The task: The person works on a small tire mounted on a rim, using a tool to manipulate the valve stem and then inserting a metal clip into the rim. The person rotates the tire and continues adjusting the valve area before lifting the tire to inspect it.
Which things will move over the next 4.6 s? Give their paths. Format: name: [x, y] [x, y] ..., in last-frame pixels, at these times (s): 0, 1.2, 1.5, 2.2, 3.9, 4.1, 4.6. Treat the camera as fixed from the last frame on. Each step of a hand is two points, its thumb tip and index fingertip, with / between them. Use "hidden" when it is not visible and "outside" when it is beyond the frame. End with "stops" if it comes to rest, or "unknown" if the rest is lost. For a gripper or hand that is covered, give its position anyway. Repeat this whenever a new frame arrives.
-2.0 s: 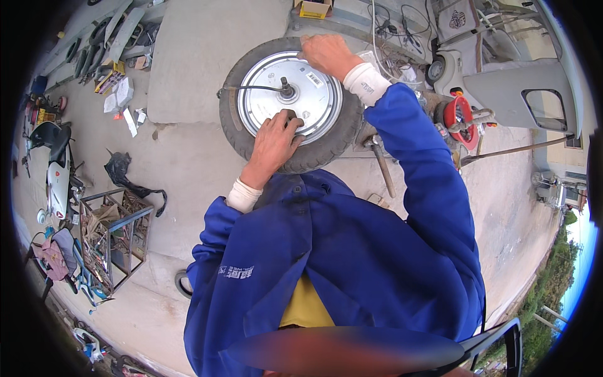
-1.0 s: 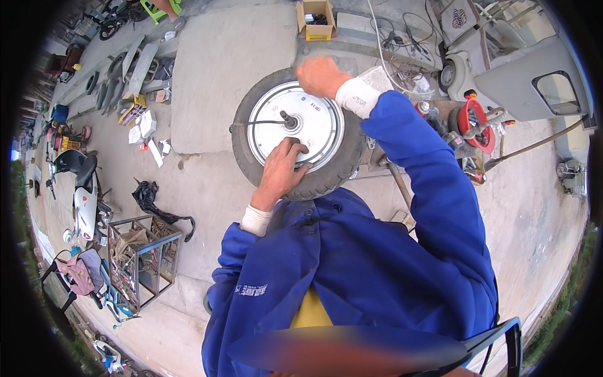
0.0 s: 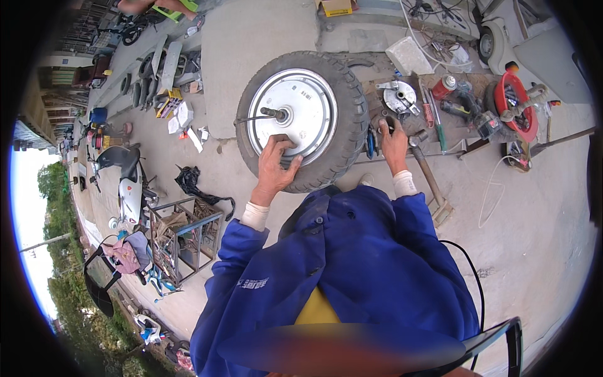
small black tire on silver hub-motor rim: [298, 119] [308, 124] [303, 134] [337, 157] [292, 82] [289, 87] [293, 89]
left hand: [300, 159]/[292, 146] [256, 128]/[269, 125] [254, 139]/[268, 136] [295, 151]/[315, 156] [259, 120]/[224, 60] [259, 126]/[223, 66] [262, 135]/[227, 71]
right hand: [381, 122]/[389, 118] [363, 118]/[373, 99] [356, 128]/[375, 105] [408, 114]/[420, 105] [299, 109]/[354, 77] [299, 116]/[350, 78] [295, 134]/[352, 85]

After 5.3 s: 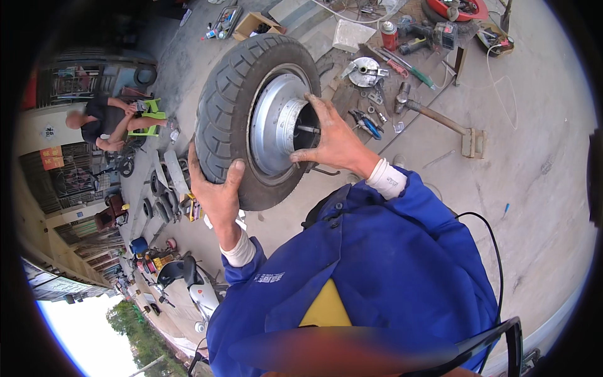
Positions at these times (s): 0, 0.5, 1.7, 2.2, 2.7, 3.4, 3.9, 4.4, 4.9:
small black tire on silver hub-motor rim: [261, 123] [257, 123] [254, 126] [261, 123] [258, 125] [302, 121] [309, 119] [311, 115] [316, 117]
left hand: [241, 159]/[195, 141] [231, 158]/[190, 145] [239, 150]/[198, 136] [256, 160]/[205, 142] [255, 173]/[207, 153] [293, 175]/[224, 155] [301, 205]/[249, 176] [300, 204]/[251, 176] [305, 206]/[255, 176]
right hand: [292, 160]/[308, 93] [286, 156]/[299, 93] [294, 152]/[305, 87] [307, 155]/[312, 90] [305, 161]/[307, 96] [366, 131]/[371, 98] [374, 115]/[378, 83] [384, 119]/[390, 87] [384, 121]/[390, 90]

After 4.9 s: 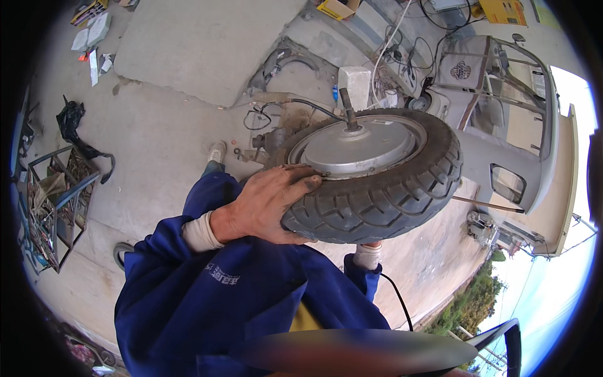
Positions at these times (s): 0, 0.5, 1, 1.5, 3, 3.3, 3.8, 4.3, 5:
small black tire on silver hub-motor rim: [366, 172] [365, 174] [365, 174] [365, 175] [365, 170] [357, 180] [342, 187] [340, 182] [335, 179]
metal vise handle rod: [257, 152] [257, 152] [257, 152] [257, 152] [257, 152] [257, 152] [257, 152] [257, 152] [255, 122]
left hand: [310, 234]/[320, 177] [308, 236]/[319, 178] [308, 238]/[319, 177] [297, 240]/[309, 172] [283, 160]/[289, 146] [282, 198]/[295, 195] [290, 219]/[297, 211] [276, 194]/[295, 205] [250, 99]/[265, 105]
right hand: [371, 211]/[385, 195] [371, 210]/[385, 195] [372, 208]/[386, 193] [370, 210]/[385, 195] [373, 203]/[386, 186] [377, 196]/[390, 176] [367, 194]/[378, 181] [365, 185]/[381, 176] [354, 177]/[369, 174]

